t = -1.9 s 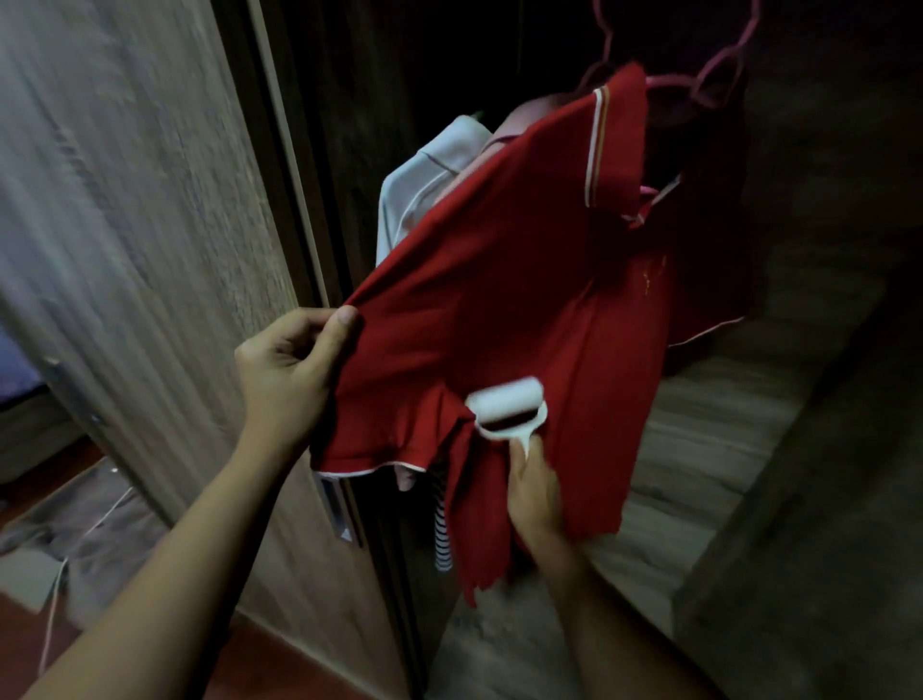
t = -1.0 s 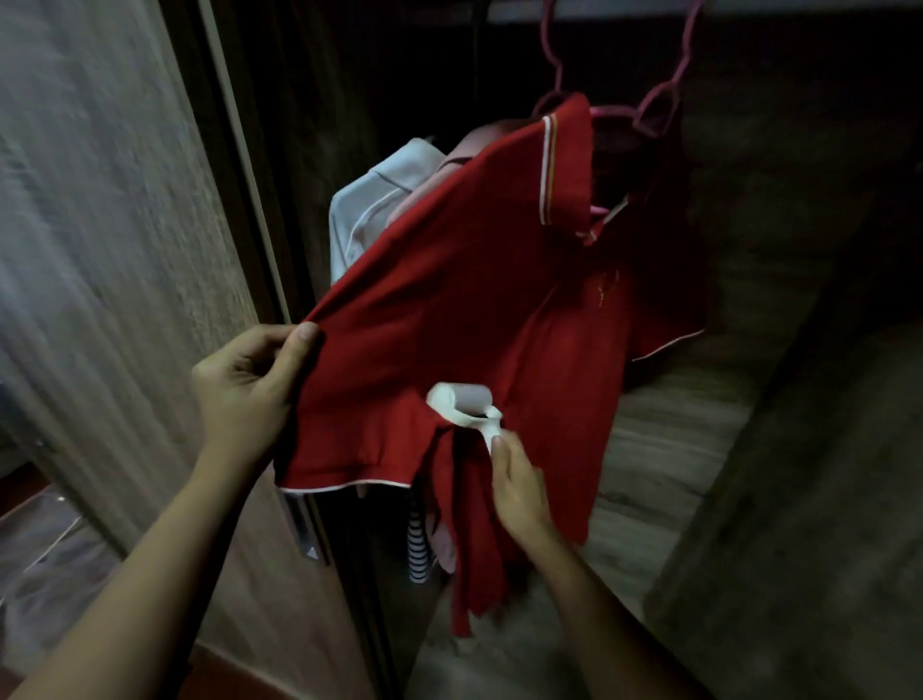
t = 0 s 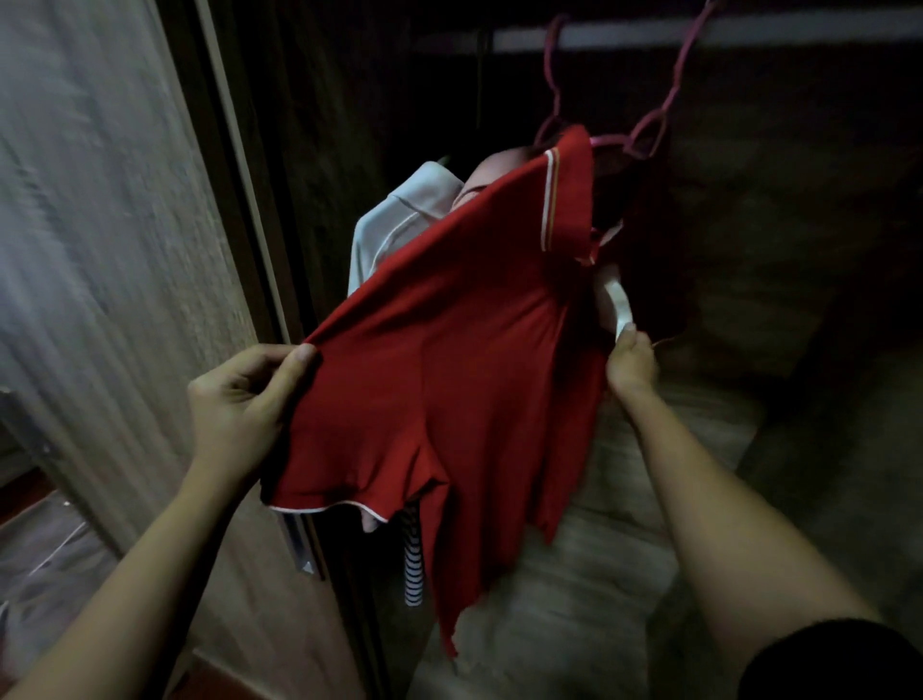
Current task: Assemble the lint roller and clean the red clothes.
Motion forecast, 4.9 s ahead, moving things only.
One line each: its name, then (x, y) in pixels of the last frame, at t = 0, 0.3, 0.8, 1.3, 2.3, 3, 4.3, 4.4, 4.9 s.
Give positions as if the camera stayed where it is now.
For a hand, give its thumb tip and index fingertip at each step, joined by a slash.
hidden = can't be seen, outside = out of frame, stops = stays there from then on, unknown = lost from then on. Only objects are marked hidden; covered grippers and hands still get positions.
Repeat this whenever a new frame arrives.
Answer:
white lint roller: (614, 300) (507, 487) (529, 335) (510, 346) (500, 342) (472, 309) (471, 449) (467, 514) (583, 466)
red polo shirt with white trim: (469, 358) (472, 358) (474, 357) (473, 358) (487, 370) (477, 359) (495, 353) (495, 352) (558, 377)
left hand: (308, 348)/(314, 351) (309, 348)/(314, 353) (307, 344)/(320, 352) (308, 346)/(311, 352) (311, 350)/(313, 351) (309, 347)/(311, 358) (312, 349)/(316, 357) (314, 350)/(318, 357) (421, 450)/(411, 460)
right hand: (626, 333)/(617, 345) (523, 500)/(514, 514) (548, 390)/(544, 393) (535, 384)/(533, 383) (530, 386)/(530, 383) (484, 380)/(475, 380) (489, 481)/(500, 476) (483, 519)/(500, 518) (606, 513)/(611, 515)

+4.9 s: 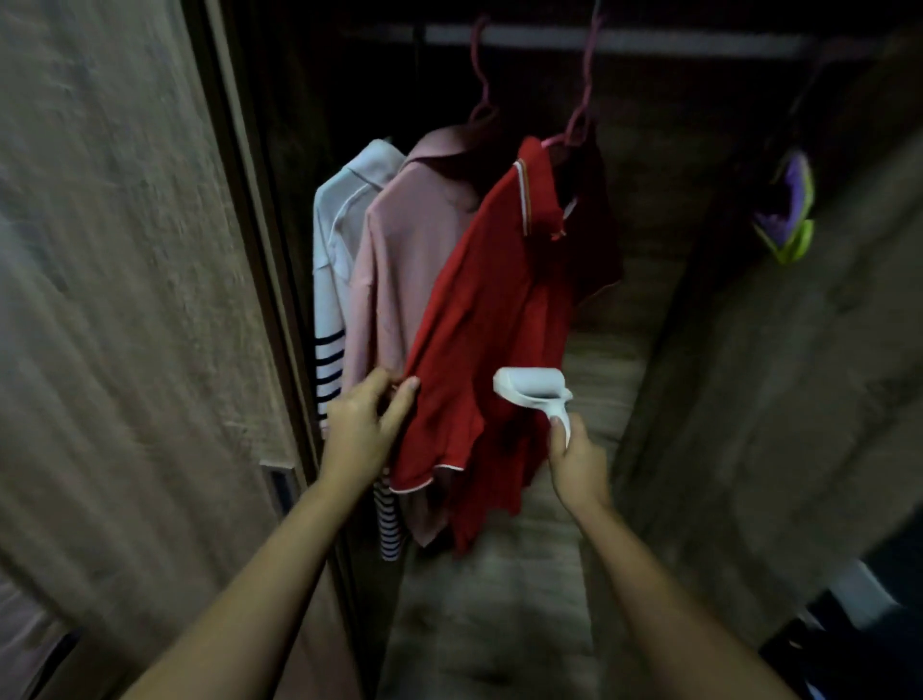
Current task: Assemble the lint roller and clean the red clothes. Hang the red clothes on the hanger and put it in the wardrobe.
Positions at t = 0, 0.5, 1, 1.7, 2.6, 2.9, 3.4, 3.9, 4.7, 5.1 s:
white lint roller: (532, 390) (742, 509) outside hidden hidden hidden hidden hidden hidden hidden
red polo shirt with white trim: (498, 329) (570, 353) (588, 144) stops
left hand: (413, 381)/(402, 394) (622, 503)/(616, 484) outside unknown
right hand: (555, 420)/(557, 424) (788, 585)/(785, 575) unknown

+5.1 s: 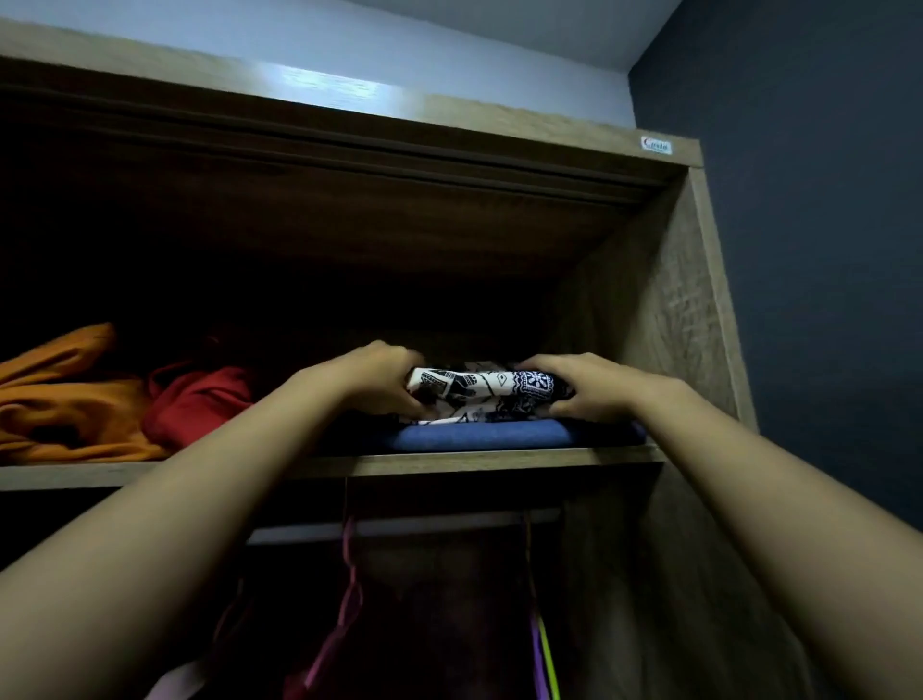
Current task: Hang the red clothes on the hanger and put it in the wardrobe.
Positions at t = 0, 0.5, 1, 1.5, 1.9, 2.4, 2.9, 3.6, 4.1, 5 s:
black and white patterned garment: (483, 393) (527, 391) (522, 398) (532, 406) stops
red polo shirt with yellow trim: (199, 404) (199, 404) (199, 404) (266, 427) (247, 414) (254, 444) (205, 446) (81, 531) hidden hidden
left hand: (437, 413)/(426, 386) (470, 382)/(478, 368) (478, 409)/(488, 368) (289, 445)/(277, 360) (290, 405)/(286, 372) (323, 431)/(341, 363) (298, 445)/(303, 379) (164, 566)/(211, 451) outside outside
right hand: (541, 413)/(514, 368) (592, 387)/(560, 363) (570, 437)/(532, 363) (402, 509)/(383, 384) (409, 475)/(390, 383) (406, 482)/(413, 385) (425, 496)/(427, 405) (366, 570)/(417, 403) outside unknown

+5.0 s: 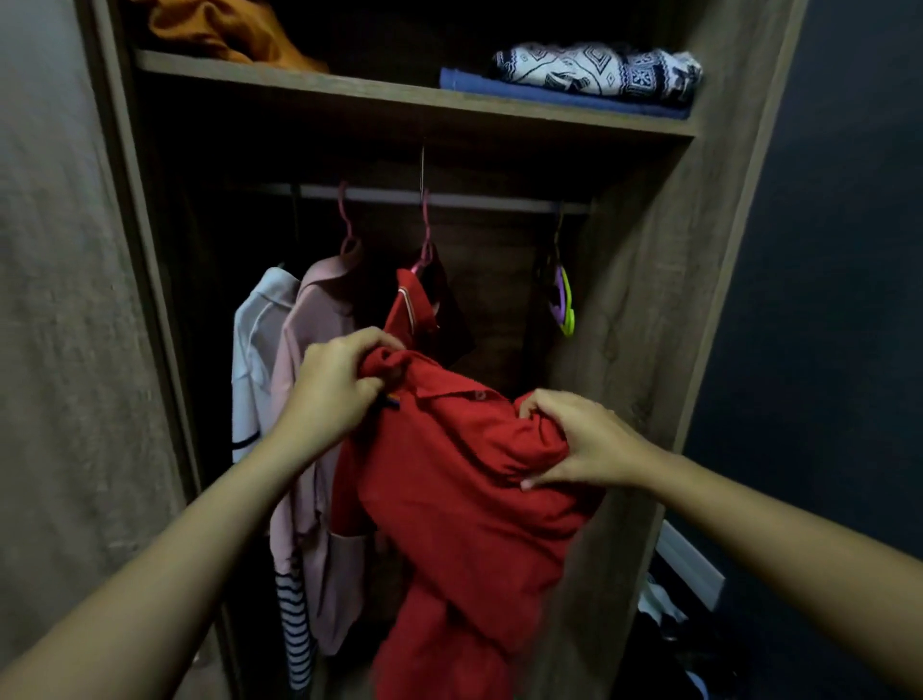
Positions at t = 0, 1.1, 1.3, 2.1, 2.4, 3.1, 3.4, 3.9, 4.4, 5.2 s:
red polo shirt with yellow trim: (461, 505) (446, 557) (456, 554) (580, 513) (652, 483) (635, 459) (631, 454) (635, 444) (633, 455) (617, 473)
purple plastic hanger: (558, 296) (558, 296) (558, 296) (558, 296) (558, 296) (560, 299) (585, 283) (601, 296) (574, 298) (494, 353)
left hand: (392, 376)/(407, 349) (388, 346)/(409, 340) (389, 372)/(406, 353) (492, 373)/(506, 357) (542, 318)/(544, 310) (562, 255)/(553, 273) (579, 249)/(559, 274) (611, 274)/(597, 280) (582, 273)/(568, 271) (448, 411)/(449, 403)
right hand: (518, 496)/(509, 425) (530, 509)/(516, 491) (585, 438)/(574, 417) (658, 349)/(629, 345) (650, 343)/(655, 333) (641, 348)/(647, 335) (645, 352)/(655, 347) (643, 345)/(654, 349) (645, 354)/(659, 355) (637, 353)/(630, 323)

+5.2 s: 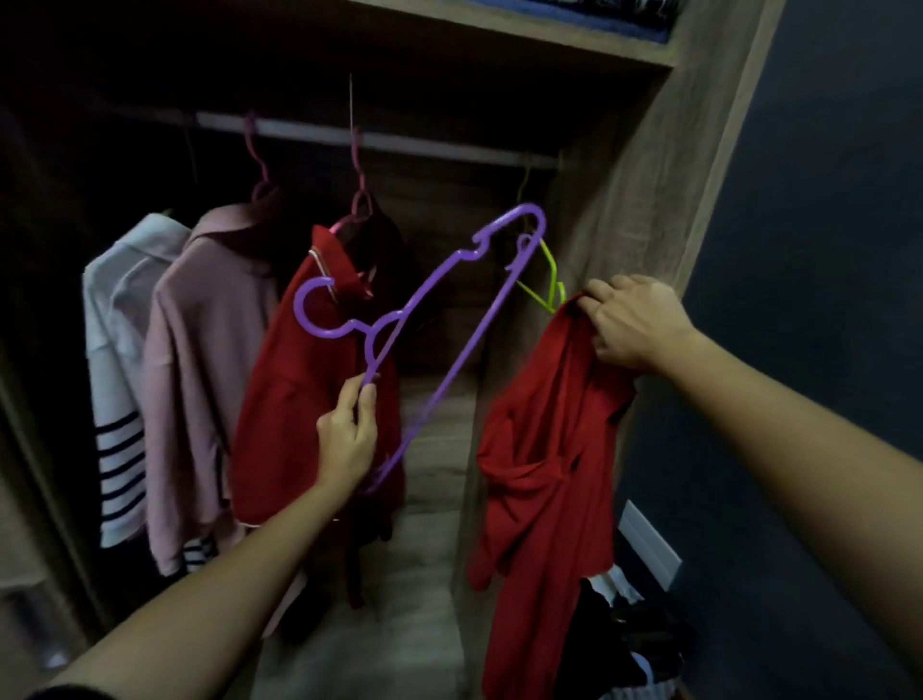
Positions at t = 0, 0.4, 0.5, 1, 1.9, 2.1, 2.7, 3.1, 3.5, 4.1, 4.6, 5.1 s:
red polo shirt with yellow trim: (548, 476) (531, 480) (532, 481) (506, 513) (481, 513) (478, 516) (417, 544) (357, 564) (337, 532) (330, 511) (331, 512) (363, 470)
purple plastic hanger: (425, 329) (456, 404) (433, 394) (446, 385) (398, 311) (410, 300) (423, 397) (398, 361) (369, 330) (372, 311) (371, 311) (425, 259)
left hand: (364, 395)/(369, 385) (375, 431)/(382, 423) (365, 425)/(369, 413) (393, 396)/(390, 379) (413, 486)/(402, 444) (410, 498)/(408, 449) (228, 423)/(246, 407) (274, 400)/(272, 364) (214, 325)/(218, 323) (222, 346)/(235, 311) (270, 328)/(213, 350) (339, 254)/(319, 284)
right hand: (587, 337)/(583, 300) (572, 352)/(560, 294) (584, 345)/(558, 290) (533, 357)/(481, 304) (428, 278)/(446, 286) (450, 271)/(454, 283) (449, 388)/(468, 384) (431, 350)/(448, 354) (476, 367)/(461, 361) (465, 346)/(469, 335) (426, 330)/(440, 294) (392, 282)/(387, 296)

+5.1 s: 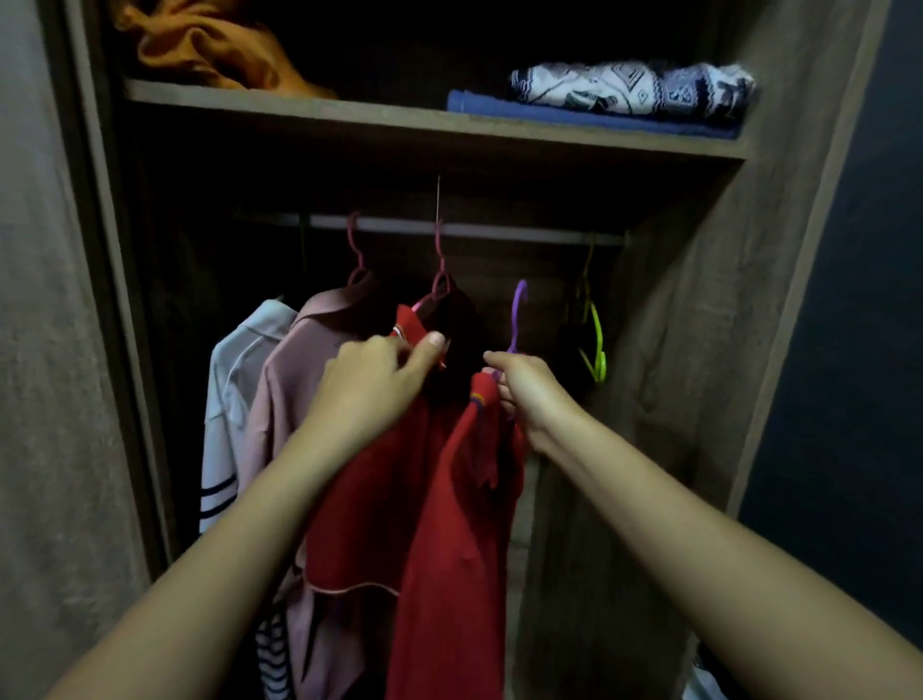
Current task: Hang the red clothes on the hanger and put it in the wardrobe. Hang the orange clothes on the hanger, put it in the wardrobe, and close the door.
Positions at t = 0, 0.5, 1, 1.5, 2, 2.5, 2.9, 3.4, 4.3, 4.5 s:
red polo shirt with yellow trim: (459, 548) (524, 483) (494, 430) (496, 392) (496, 392) (496, 392) (496, 392) (496, 392) hidden hidden
purple plastic hanger: (512, 339) (513, 298) (508, 271) hidden hidden hidden hidden hidden hidden hidden
orange shirt: (209, 53) (209, 53) (209, 53) (209, 53) (304, 43) (329, 32) (388, 201) (528, 431) (669, 595) (649, 623)
left hand: (443, 340)/(418, 364) (419, 345)/(415, 316) (413, 336)/(411, 305) (350, 86)/(331, 65) (308, 39)/outside (323, 73)/outside (391, 268)/(402, 155) (475, 353)/(495, 322) (535, 284)/(504, 294) (566, 295)/(540, 295)
right hand: (481, 361)/(479, 375) (488, 338)/(503, 307) (494, 301)/(492, 304) (456, 219)/(472, 178) (433, 177)/(473, 131) (419, 158)/(472, 34) (446, 268)/(437, 169) (604, 297)/(587, 331) (763, 300)/(732, 334) (756, 319)/(731, 355)

